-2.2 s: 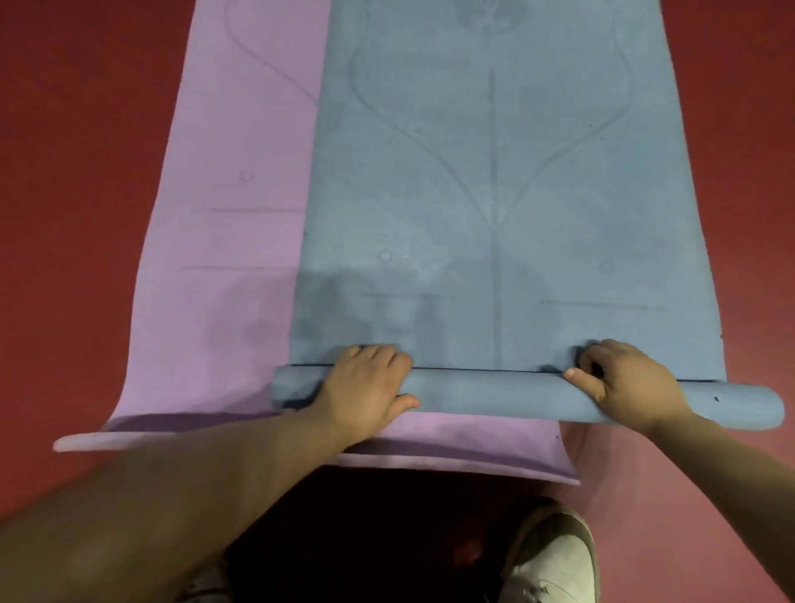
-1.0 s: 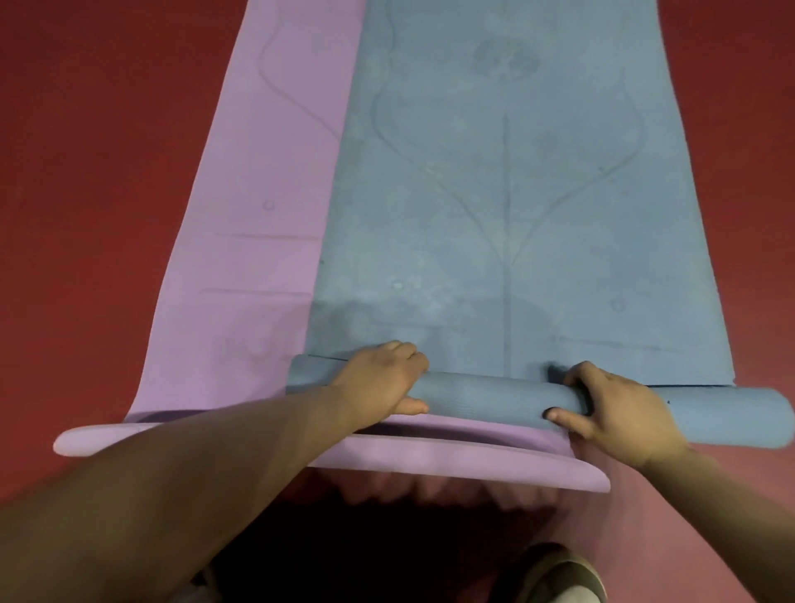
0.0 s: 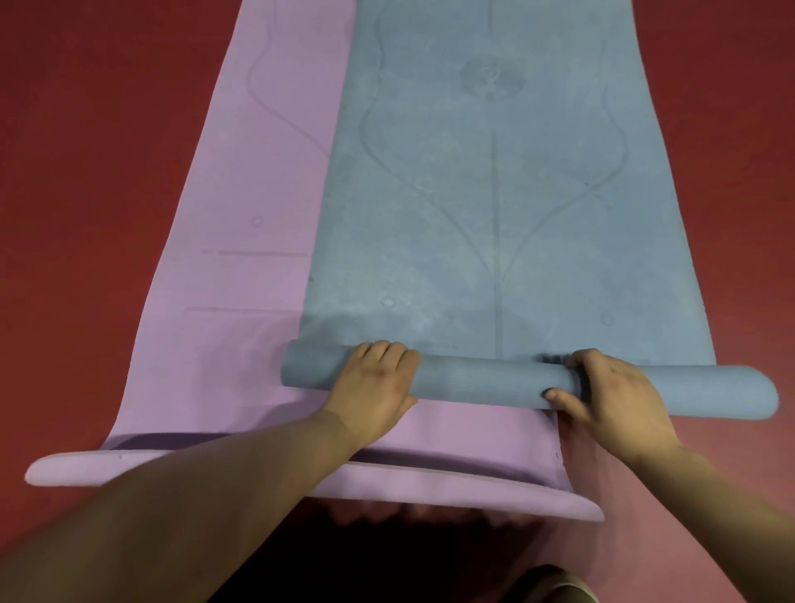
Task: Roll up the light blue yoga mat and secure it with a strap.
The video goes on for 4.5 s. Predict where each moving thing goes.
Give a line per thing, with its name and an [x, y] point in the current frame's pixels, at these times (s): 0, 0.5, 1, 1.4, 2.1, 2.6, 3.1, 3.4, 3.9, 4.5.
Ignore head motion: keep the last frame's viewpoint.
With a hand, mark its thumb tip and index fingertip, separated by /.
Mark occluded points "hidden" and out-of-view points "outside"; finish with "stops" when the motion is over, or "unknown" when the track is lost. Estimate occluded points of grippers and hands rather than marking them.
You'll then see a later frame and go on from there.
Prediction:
light blue yoga mat: [499, 231] [500, 225] [499, 223] [497, 220] [495, 217] [496, 215] [498, 222] [496, 226] [496, 221] [498, 206]
left hand: [407, 409]/[405, 367] [404, 387]/[403, 347] [392, 389]/[396, 344] [399, 370]/[392, 334] [393, 366]/[391, 337] [378, 394]/[382, 330] [394, 368]/[392, 331] [393, 376]/[392, 335] [394, 372]/[386, 341] [399, 354]/[399, 319]
right hand: [547, 393]/[575, 373] [544, 402]/[570, 345] [539, 398]/[563, 336] [548, 387]/[565, 355] [546, 386]/[568, 351] [539, 370]/[564, 334] [557, 393]/[573, 355] [551, 395]/[559, 348] [551, 373]/[569, 343] [553, 375]/[578, 329]

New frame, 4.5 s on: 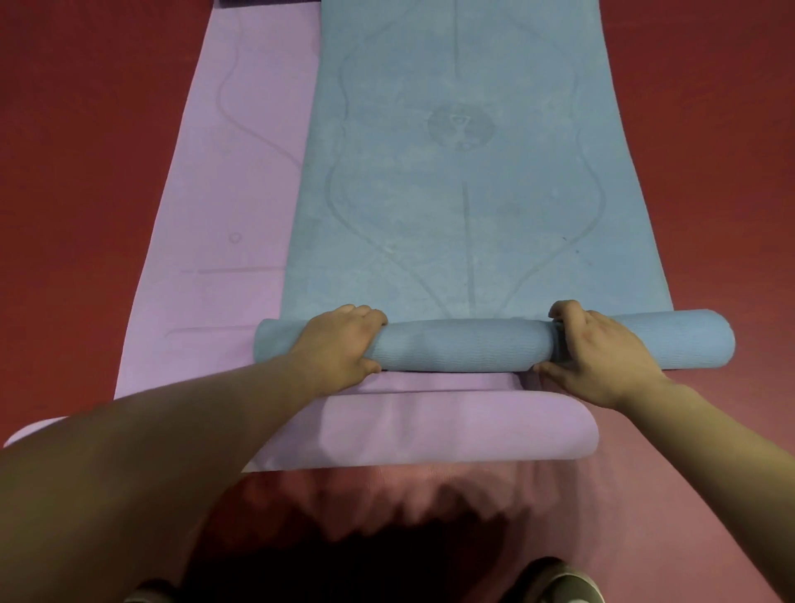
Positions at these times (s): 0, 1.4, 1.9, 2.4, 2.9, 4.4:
left hand: [385, 358]/[383, 324] [365, 373]/[367, 330] [370, 378]/[372, 336] [364, 370]/[360, 331] [357, 373]/[364, 326] [345, 366]/[356, 322]
right hand: [537, 367]/[557, 320] [531, 372]/[554, 335] [527, 388]/[537, 333] [530, 379]/[545, 329] [531, 383]/[553, 334] [523, 367]/[544, 322]

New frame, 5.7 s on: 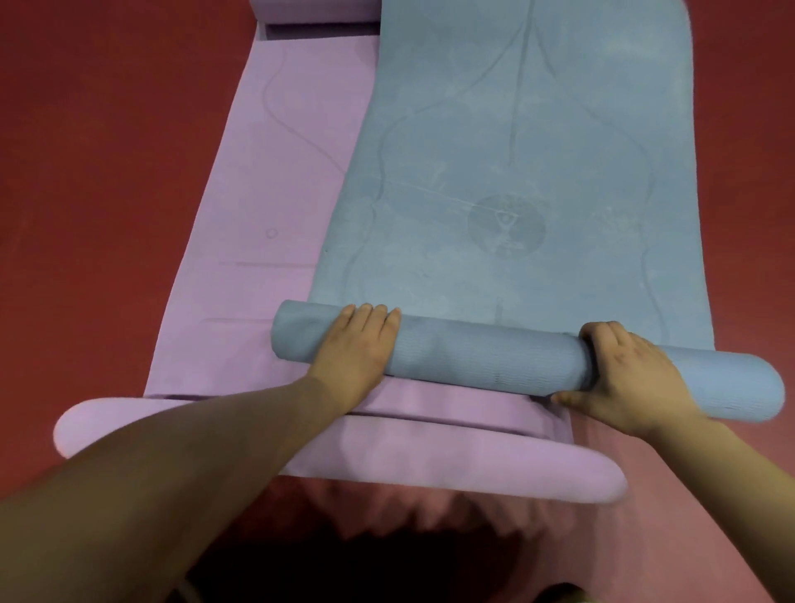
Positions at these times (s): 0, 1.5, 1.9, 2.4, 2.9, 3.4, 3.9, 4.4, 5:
left hand: [368, 379]/[383, 321] [407, 377]/[415, 327] [406, 374]/[405, 330] [397, 383]/[427, 319] [399, 375]/[429, 331] [397, 383]/[419, 323] [409, 385]/[432, 324] [405, 389]/[426, 327] [416, 397]/[428, 328]
right hand: [555, 404]/[583, 349] [557, 401]/[583, 340] [566, 389]/[573, 354] [556, 411]/[585, 345] [553, 404]/[586, 355] [550, 392]/[581, 349] [562, 407]/[576, 359] [551, 406]/[578, 348] [555, 400]/[577, 350]

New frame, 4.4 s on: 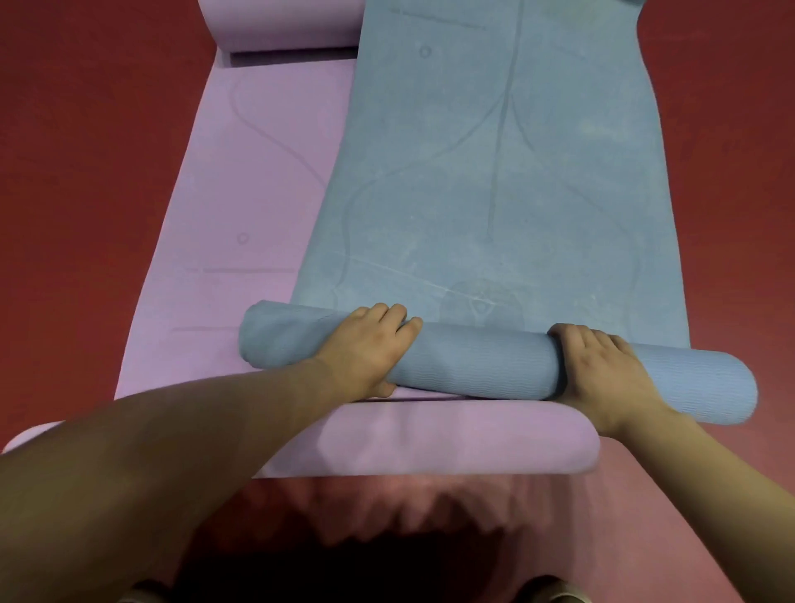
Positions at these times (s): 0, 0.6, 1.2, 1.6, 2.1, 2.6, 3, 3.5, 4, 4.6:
light blue yoga mat: [496, 224] [500, 226] [502, 227] [506, 231] [490, 239] [480, 244] [478, 241] [483, 235] [490, 235] [496, 239]
left hand: [383, 391]/[402, 328] [394, 399]/[404, 330] [402, 380]/[406, 339] [396, 399]/[410, 324] [380, 406]/[388, 342] [385, 415]/[405, 346] [381, 430]/[402, 346] [395, 390]/[418, 327] [397, 389]/[420, 325] [374, 389]/[417, 323]
right hand: [525, 403]/[551, 344] [529, 396]/[550, 346] [531, 401]/[555, 354] [527, 401]/[547, 348] [536, 415]/[544, 363] [514, 423]/[544, 370] [517, 399]/[551, 348] [512, 416]/[548, 355] [506, 421]/[548, 344] [508, 428]/[542, 350]

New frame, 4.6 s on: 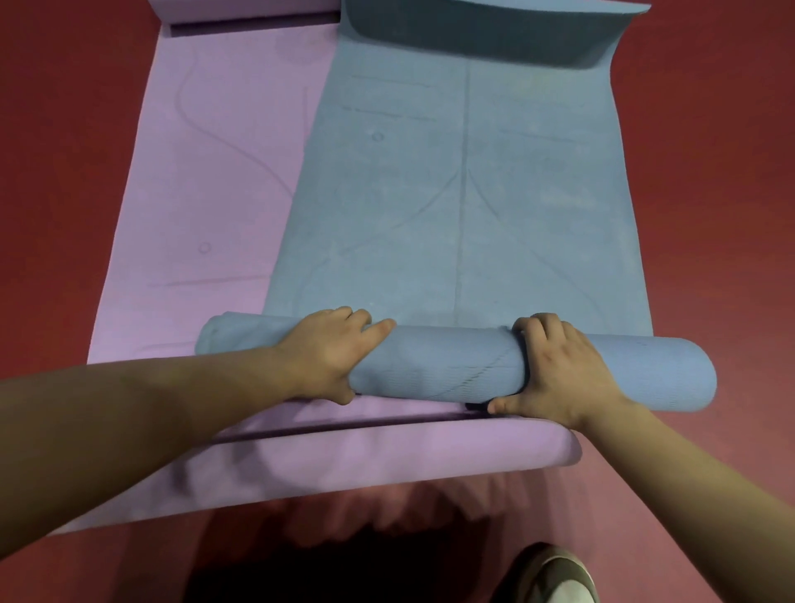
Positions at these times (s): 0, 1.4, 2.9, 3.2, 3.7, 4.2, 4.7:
light blue yoga mat: [462, 229] [468, 230] [469, 241] [469, 240] [471, 235] [472, 234] [469, 268]
left hand: [357, 387]/[393, 318] [376, 390]/[396, 308] [361, 395]/[389, 322] [361, 402]/[380, 320] [365, 379]/[383, 324] [362, 377]/[389, 299] [346, 415]/[379, 355]
right hand: [490, 409]/[515, 332] [490, 397]/[519, 335] [487, 402]/[507, 334] [489, 392]/[514, 336] [487, 392]/[518, 323] [487, 387]/[515, 323] [481, 422]/[505, 344]

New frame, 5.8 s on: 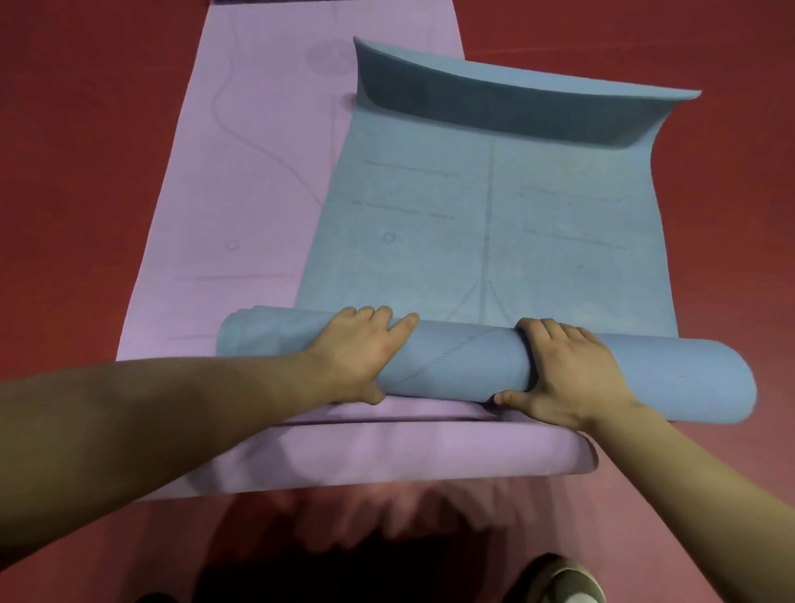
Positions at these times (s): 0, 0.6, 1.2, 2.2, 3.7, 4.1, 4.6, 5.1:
light blue yoga mat: [488, 256] [501, 279] [488, 274] [489, 273] [490, 300] [487, 292] [490, 306] [487, 297]
left hand: [384, 388]/[415, 307] [376, 393]/[414, 324] [383, 405]/[403, 326] [404, 392]/[427, 307] [415, 394]/[438, 323] [404, 399]/[434, 310] [409, 395]/[434, 305] [399, 392]/[426, 304]
right hand: [493, 398]/[518, 338] [492, 428]/[514, 347] [499, 411]/[525, 339] [500, 398]/[526, 330] [500, 402]/[526, 329] [495, 392]/[530, 314] [496, 397]/[517, 321] [496, 406]/[519, 312]

